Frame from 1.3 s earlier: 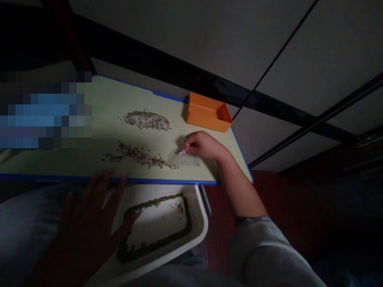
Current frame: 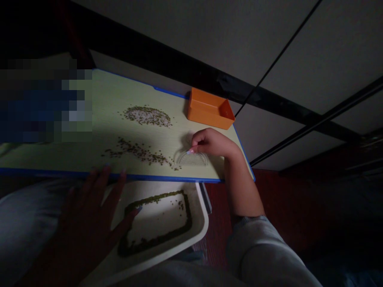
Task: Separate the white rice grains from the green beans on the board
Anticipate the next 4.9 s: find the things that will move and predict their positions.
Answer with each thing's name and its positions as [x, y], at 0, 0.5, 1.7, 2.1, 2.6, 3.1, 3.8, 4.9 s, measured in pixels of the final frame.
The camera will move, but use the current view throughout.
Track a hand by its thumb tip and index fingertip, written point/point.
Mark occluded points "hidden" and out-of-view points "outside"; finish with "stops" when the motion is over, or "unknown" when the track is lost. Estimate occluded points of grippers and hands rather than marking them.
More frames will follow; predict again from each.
clear plastic protractor: [191, 158] [184, 152] [151, 140] [190, 152] [198, 162] [196, 158] [196, 162] [195, 163]
left hand: [139, 210]/[124, 175] [133, 207]/[125, 176] [129, 206]/[125, 177] [131, 206]/[124, 177] [130, 206]/[123, 175] [132, 206]/[124, 174] stops
right hand: [189, 153]/[198, 154] [185, 141]/[193, 147] [152, 129]/[164, 137] [192, 143]/[203, 148] [195, 154]/[199, 159] [195, 151]/[200, 157] [193, 156]/[198, 160] [194, 154]/[200, 160]

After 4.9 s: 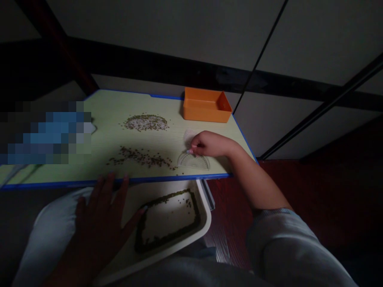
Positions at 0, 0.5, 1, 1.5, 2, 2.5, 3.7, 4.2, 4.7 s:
clear plastic protractor: [193, 160] [195, 161] [191, 161] [190, 161] [188, 164] [186, 167] [185, 166] [187, 163] [186, 157]
right hand: [191, 152]/[198, 157] [190, 153]/[198, 157] [187, 153]/[195, 158] [186, 154]/[194, 159] [183, 157]/[192, 160] [180, 160]/[191, 162] [181, 160]/[192, 163] [184, 155]/[193, 160] [185, 149]/[194, 154]

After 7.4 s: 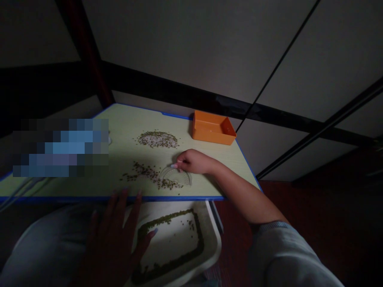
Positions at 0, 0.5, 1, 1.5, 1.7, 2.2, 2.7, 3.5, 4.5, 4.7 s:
clear plastic protractor: [175, 175] [174, 178] [174, 180] [178, 184] [179, 186] [186, 180] [193, 179] [194, 182] [197, 176] [197, 177]
right hand: [173, 167]/[181, 173] [174, 170]/[182, 176] [173, 172]/[181, 177] [174, 177]/[184, 180] [173, 181]/[185, 183] [181, 176]/[190, 178] [188, 175]/[196, 176] [188, 178]/[196, 179] [193, 171]/[201, 173] [192, 172]/[201, 174]

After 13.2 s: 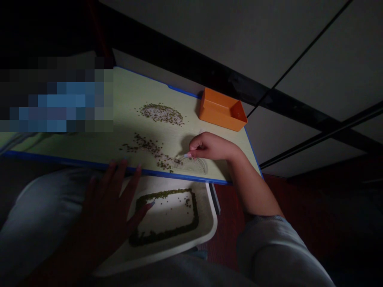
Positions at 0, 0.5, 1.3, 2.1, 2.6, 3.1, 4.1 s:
clear plastic protractor: [191, 163] [188, 164] [185, 164] [183, 160] [184, 163] [180, 165] [185, 163]
right hand: [187, 157]/[196, 161] [183, 160]/[194, 163] [182, 159]/[192, 163] [182, 154]/[192, 159] [181, 159]/[192, 162] [174, 159]/[187, 161] [180, 158]/[191, 161]

